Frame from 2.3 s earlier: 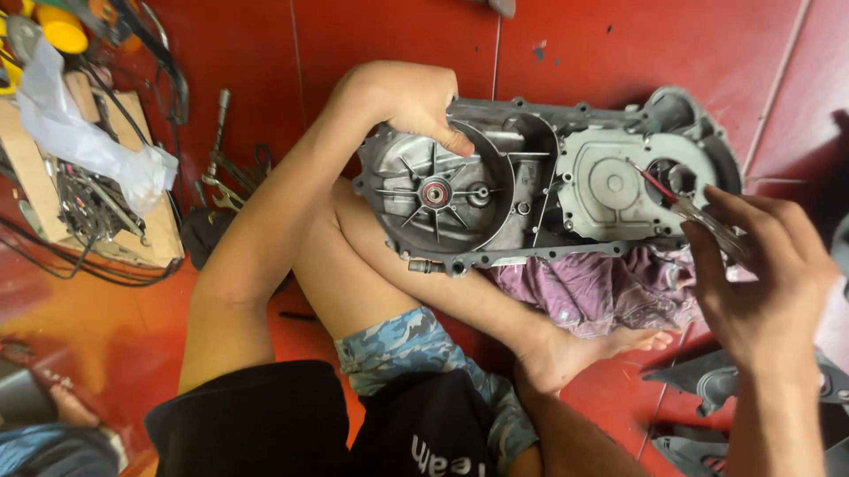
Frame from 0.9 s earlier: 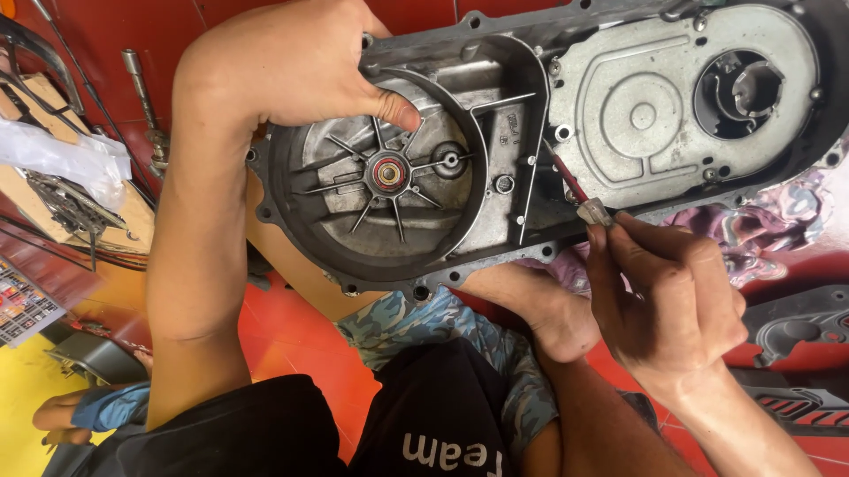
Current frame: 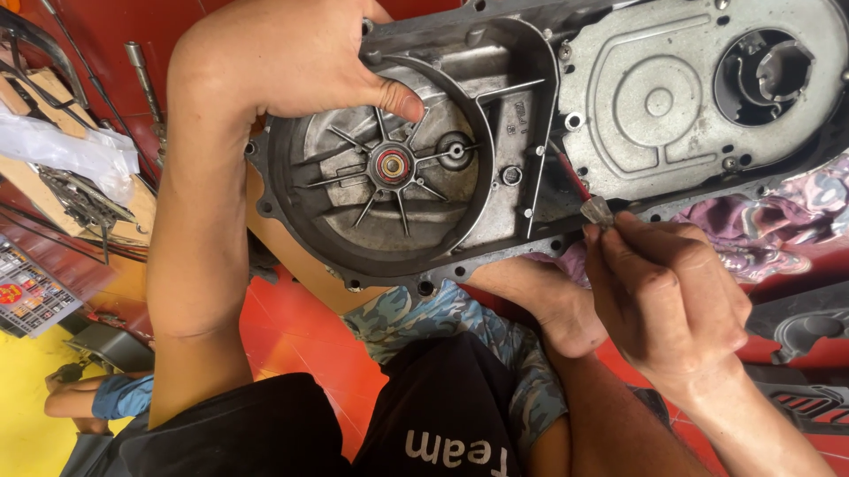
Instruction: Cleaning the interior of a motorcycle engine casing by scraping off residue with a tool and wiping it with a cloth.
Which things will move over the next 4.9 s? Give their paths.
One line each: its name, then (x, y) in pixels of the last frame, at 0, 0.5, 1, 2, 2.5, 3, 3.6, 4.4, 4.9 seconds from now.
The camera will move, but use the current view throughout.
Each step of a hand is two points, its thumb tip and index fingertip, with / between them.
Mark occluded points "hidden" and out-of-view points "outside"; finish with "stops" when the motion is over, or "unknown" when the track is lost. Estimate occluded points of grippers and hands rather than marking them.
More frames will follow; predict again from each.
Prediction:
metal engine casing: (557, 135) (556, 141) (560, 144) (563, 144) (544, 157) (536, 164) stops
red screwdriver with clear handle: (598, 213) (623, 220) (589, 182) (719, 233) (667, 245) (682, 284) (578, 209) stops
left hand: (401, 115)/(388, 69) (407, 118)/(396, 71) (406, 100)/(388, 104) (417, 106)/(368, 101) (416, 139)/(379, 88) (420, 158)/(377, 103) (434, 149)/(388, 84) (435, 146)/(392, 97) (429, 141)/(396, 89)
right hand: (606, 225)/(616, 237) (631, 231)/(651, 241) (589, 190)/(623, 196) (712, 322)/(708, 249) (677, 275)/(706, 291) (694, 342)/(695, 310) (588, 227)/(612, 202) (595, 229)/(623, 201) (596, 220)/(618, 202)

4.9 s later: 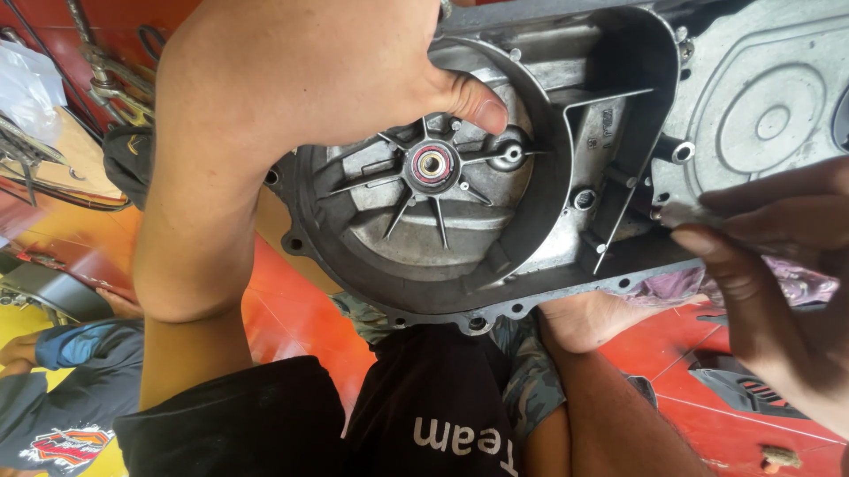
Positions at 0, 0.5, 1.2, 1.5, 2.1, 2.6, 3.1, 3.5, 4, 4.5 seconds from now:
metal engine casing: (647, 151) (646, 149) (651, 149) (654, 154) (651, 159) (656, 162) (671, 238) (651, 237) (643, 205) (649, 251)
red screwdriver with clear handle: (683, 215) (685, 208) (684, 225) (739, 308) (731, 278) (748, 260) outside outside outside outside
left hand: (499, 114)/(455, 32) (492, 110)/(450, 41) (494, 106)/(463, 33) (506, 129)/(437, 26) (502, 146)/(439, 18) (500, 141)/(440, 28) (504, 170)/outside (533, 131)/outside (535, 107)/outside (544, 54)/outside
right hand: (694, 229)/(739, 214) (688, 232)/(738, 206) (703, 272)/(708, 242) (745, 364)/(780, 372) (741, 305)/(806, 322) (811, 280)/(826, 280) outside outside outside outside

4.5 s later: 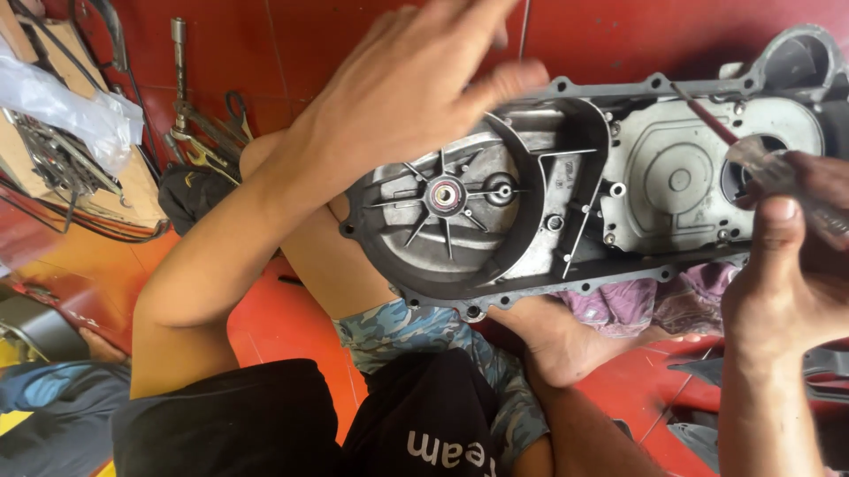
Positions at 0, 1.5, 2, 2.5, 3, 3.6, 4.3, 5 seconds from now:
metal engine casing: (597, 191) (612, 166) (612, 163) hidden hidden (613, 181) (603, 169) (601, 173)
red screwdriver with clear handle: (753, 158) (689, 233) (621, 247) (626, 255) (704, 263) (692, 232) (639, 228) (660, 242)
left hand: (541, 75)/outside (536, 46)/(505, 33) (540, 43)/(511, 36) unknown
right hand: (779, 201)/(797, 172) (703, 241)/(740, 238) (618, 272)/(646, 274) (620, 284)/(648, 286) (730, 298)/(755, 286) (729, 249)/(738, 228) (621, 251)/(651, 224) (666, 258)/(696, 246)

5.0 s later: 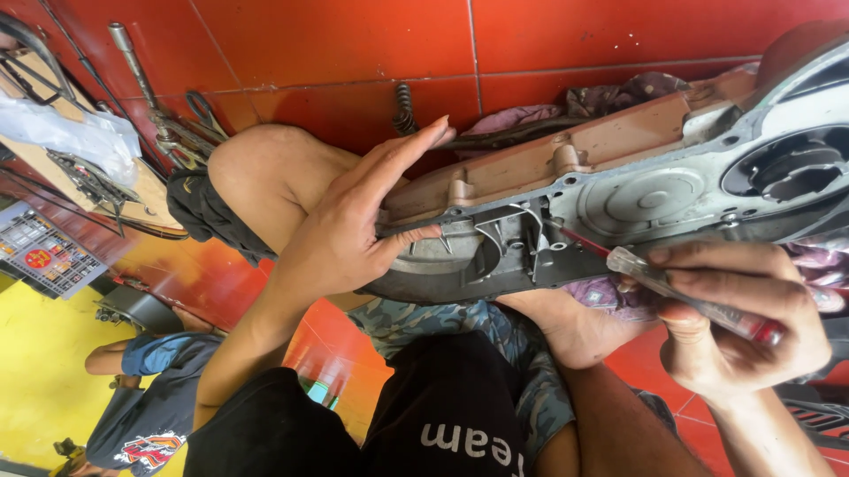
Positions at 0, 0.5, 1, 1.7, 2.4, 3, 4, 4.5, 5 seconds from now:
metal engine casing: (573, 212) (561, 237) (557, 273) (585, 253) (569, 255) (560, 255) (558, 253) (563, 242) (548, 239)
red screwdriver with clear handle: (657, 280) (556, 255) (558, 274) (622, 264) (622, 257) (616, 268) (643, 250) (622, 236) (637, 210)
left hand: (445, 241)/(441, 124) (436, 251)/(428, 146) (431, 256)/(414, 161) (433, 250)/(422, 153) (438, 247)/(423, 151) (446, 242)/(427, 155) (446, 239)/(426, 153) (440, 241)/(431, 145) (449, 237)/(432, 151)
right hand: (660, 304)/(702, 285) (557, 283)/(568, 278) (557, 280)/(573, 280) (602, 256)/(631, 269) (614, 265)/(668, 265) (628, 300)/(684, 271) (660, 262)/(715, 250) (646, 239)/(692, 236) (688, 223)/(700, 201)

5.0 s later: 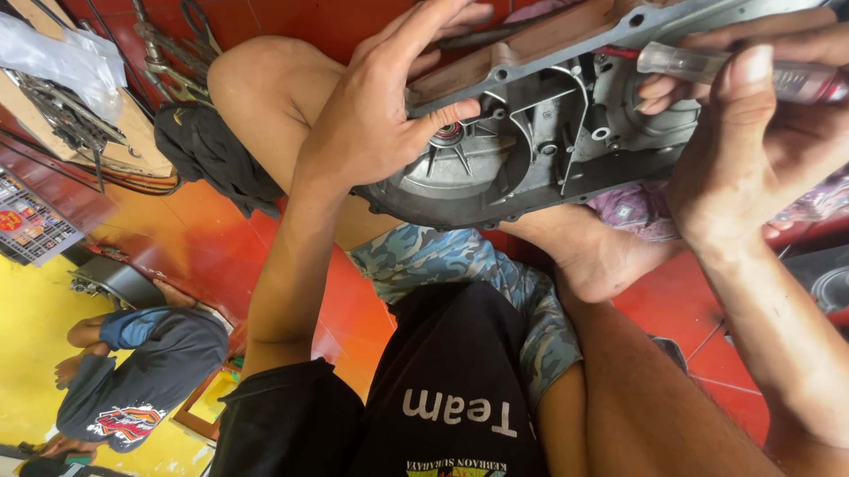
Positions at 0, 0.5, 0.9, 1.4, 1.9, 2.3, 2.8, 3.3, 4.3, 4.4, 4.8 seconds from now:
red screwdriver with clear handle: (696, 65) (700, 68) (702, 73) (768, 29) (760, 83) (690, 92) (728, 54) (741, 51) (722, 15) (779, 3) (753, 109)
left hand: (480, 120)/outside (482, 114)/(478, 3) (485, 112)/(473, 3) (483, 111)/(460, 25) (476, 115)/(457, 12) (476, 117)/(463, 6) (478, 118)/(461, 10) (478, 118)/(462, 14) unknown
right hand: (760, 63)/(770, 44) (775, 64)/(783, 49) (782, 70)/(776, 60) (833, 61)/(798, 28) outside/(785, 122) (763, 89)/(770, 76) (823, 69)/(782, 52) (834, 71)/(791, 35) (780, 77)/outside (839, 75)/outside (780, 131)/(827, 124)

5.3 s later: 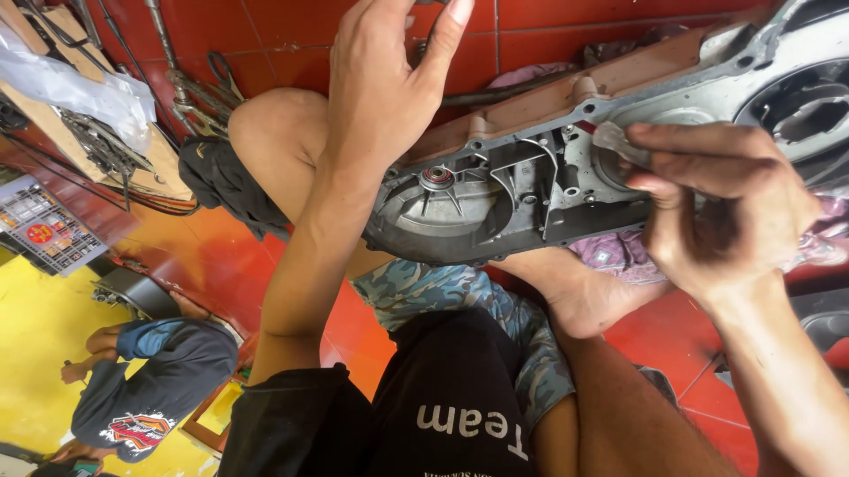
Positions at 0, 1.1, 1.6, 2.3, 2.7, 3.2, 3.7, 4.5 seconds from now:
red screwdriver with clear handle: (621, 144) (626, 162) (633, 170) (628, 153) (633, 176) (625, 166) (637, 173) (565, 177)
left hand: (463, 11)/outside (460, 22)/(436, 16) (459, 21)/(436, 24) (455, 20)/(434, 31) (453, 21)/(431, 39) (453, 22)/(429, 45) (447, 24)/(426, 49) (438, 27)/(417, 59)
right hand: (635, 154)/(679, 171) (640, 180)/(692, 171) (659, 185)/(693, 193) (657, 173)/(700, 176) (668, 193)/(708, 209) (656, 181)/(687, 186) (677, 185)/(702, 196) (606, 193)/(603, 210)

